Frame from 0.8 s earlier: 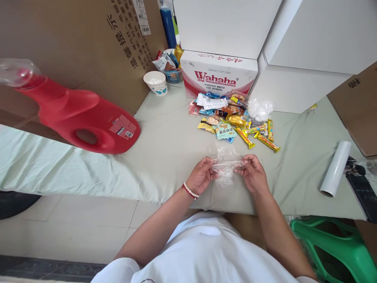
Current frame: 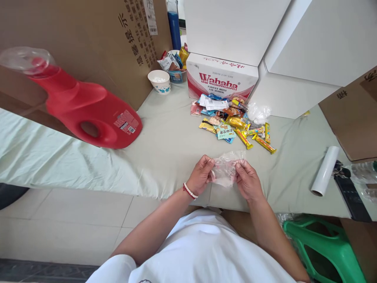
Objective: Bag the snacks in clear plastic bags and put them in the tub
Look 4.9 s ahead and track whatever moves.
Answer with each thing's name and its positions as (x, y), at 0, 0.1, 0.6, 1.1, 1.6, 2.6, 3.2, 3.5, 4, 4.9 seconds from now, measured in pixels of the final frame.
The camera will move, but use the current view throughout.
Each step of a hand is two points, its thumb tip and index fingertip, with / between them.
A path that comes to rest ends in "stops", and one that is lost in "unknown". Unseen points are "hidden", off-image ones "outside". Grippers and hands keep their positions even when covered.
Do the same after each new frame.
clear plastic bag: (226, 169) (225, 168) (224, 164) (219, 170) (213, 178) (223, 178) (225, 181) (225, 182) (226, 184) (222, 166)
left hand: (216, 159)/(210, 165) (216, 158)/(209, 165) (220, 166)/(216, 169) (213, 164)/(210, 170) (200, 170)/(196, 171) (226, 179)/(229, 178) (231, 176)/(230, 180) (232, 177)/(230, 177) (227, 171)/(224, 174) (199, 170)/(209, 165)
right hand: (236, 163)/(234, 166) (234, 162)/(235, 167) (229, 177)/(229, 169) (229, 181)/(225, 175) (232, 185)/(233, 187) (236, 178)/(235, 177) (235, 178)/(233, 179) (236, 178)/(234, 181) (241, 177)/(239, 180) (248, 158)/(250, 162)

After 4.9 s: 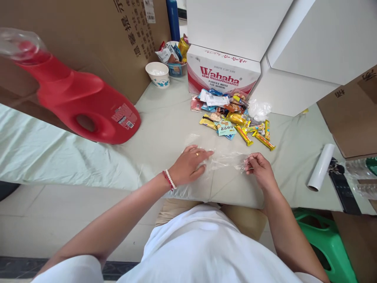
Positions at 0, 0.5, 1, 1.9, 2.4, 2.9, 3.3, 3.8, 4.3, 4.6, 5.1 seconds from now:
clear plastic bag: (223, 162) (224, 161) (224, 168) (221, 168) (218, 173) (218, 173) (219, 170) (217, 159) (218, 156) (212, 156) (217, 163)
golden yellow snack packet: (237, 119) (237, 119) (237, 119) (237, 119) (242, 126) (218, 166) (219, 167) (219, 167) (213, 165) (219, 166) (219, 167)
left hand: (201, 167)/(210, 161) (201, 175)/(208, 173) (192, 186)/(203, 183) (203, 179)/(205, 158) (201, 194)/(200, 162) (192, 185)/(197, 163) (191, 190)/(196, 178) (192, 163)/(191, 167) (188, 169)/(194, 162) (213, 170)/(219, 164) (213, 169)/(218, 166)
right hand: (249, 155)/(250, 159) (251, 164)/(250, 153) (251, 187)/(241, 183) (250, 159)/(245, 156) (245, 131)/(246, 125) (229, 176)/(226, 164) (236, 195)/(234, 182) (243, 158)/(243, 153) (216, 169)/(209, 164) (227, 154)/(220, 150) (221, 150)/(220, 152)

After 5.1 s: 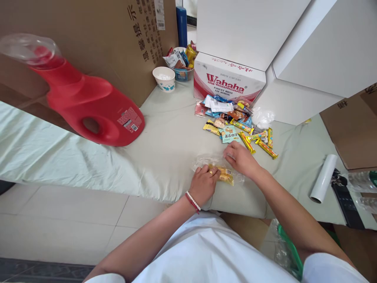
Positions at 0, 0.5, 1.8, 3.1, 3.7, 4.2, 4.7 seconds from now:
clear plastic bag: (219, 169) (221, 172) (227, 174) (316, 143) hidden hidden hidden
golden yellow snack packet: (221, 174) (216, 174) (225, 174) (317, 142) hidden hidden hidden
left hand: (216, 176)/(221, 172) (207, 167)/(205, 148) (221, 171)/(218, 168) unknown
right hand: (225, 157)/(224, 159) (225, 183)/(214, 176) (238, 174)/(239, 168) (320, 144)/(324, 144) unknown

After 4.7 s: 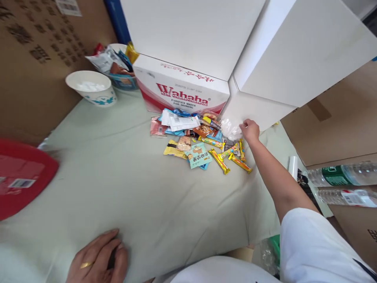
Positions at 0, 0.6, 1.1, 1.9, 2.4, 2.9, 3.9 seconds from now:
clear plastic bag: (232, 128) (230, 161) (203, 224) (201, 228) (208, 220) (203, 219) (219, 233)
left hand: (121, 247)/(124, 244) (157, 233)/(163, 229) (194, 226)/(194, 212) (164, 255)/(168, 246) (203, 233)/(206, 233) (169, 230)/(166, 228) (191, 231)/(187, 226)
right hand: (242, 125)/(243, 125) (236, 171)/(237, 170) (212, 235)/(216, 230) (220, 221)/(222, 213) (223, 229)/(222, 207) (228, 226)/(227, 222) (203, 223)/(202, 218)

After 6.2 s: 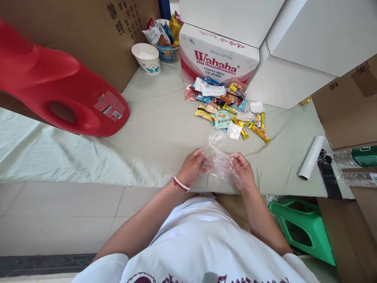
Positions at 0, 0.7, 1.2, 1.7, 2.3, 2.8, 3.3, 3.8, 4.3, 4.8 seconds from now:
clear plastic bag: (220, 160) (214, 156) (208, 164) stops
pink cookie packet: (237, 85) (237, 85) (237, 85) (237, 85) (237, 85) (237, 85) (237, 86) (241, 72) (204, 160) (204, 159)
yellow and purple snack stick: (237, 90) (237, 90) (237, 90) (237, 90) (236, 91) (244, 101) (236, 107) hidden hidden hidden
left hand: (209, 151)/(205, 158) (186, 139)/(190, 144) (183, 143)/(174, 140) (189, 169)/(194, 153) (185, 170)/(191, 155) (185, 170)/(191, 155) (185, 170)/(190, 156) (186, 170)/(191, 153) (190, 177)/(188, 154) (187, 173)/(185, 154)
right hand: (231, 157)/(231, 159) (250, 146)/(239, 142) (231, 163)/(232, 163) (252, 171)/(252, 172) (236, 100)/(238, 89) (244, 94)/(248, 95) (235, 92)/(236, 89) (239, 84)/(242, 76) (213, 170)/(203, 163) (203, 152)/(198, 150)

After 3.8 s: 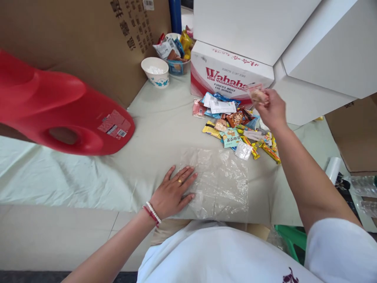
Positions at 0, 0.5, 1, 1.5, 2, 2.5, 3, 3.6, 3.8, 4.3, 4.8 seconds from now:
clear plastic bag: (215, 183) (215, 183) (215, 183) (215, 183) (215, 183) (215, 185) (214, 178) (208, 173) stops
pink cookie packet: (257, 95) (213, 186) (213, 185) (213, 185) (214, 185) (216, 183) (216, 183) (216, 183) (210, 183) (220, 180) (222, 181)
left hand: (192, 195)/(198, 176) (196, 204)/(195, 177) (193, 199)/(191, 177) (193, 203)/(190, 176) (179, 204)/(195, 195) (189, 203)/(194, 200) (202, 213)/(195, 198) (175, 179)/(174, 177) (165, 180)/(161, 174) (213, 187)/(221, 177) (214, 188)/(220, 181)
right hand: (252, 105)/(256, 96) (222, 198)/(211, 189) (213, 178)/(206, 174) (214, 191)/(208, 182) (222, 206)/(214, 188) (246, 213)/(237, 209) (233, 174)/(235, 179) (239, 173)/(234, 167) (216, 187)/(207, 182) (221, 168)/(215, 165) (216, 172)/(214, 172)

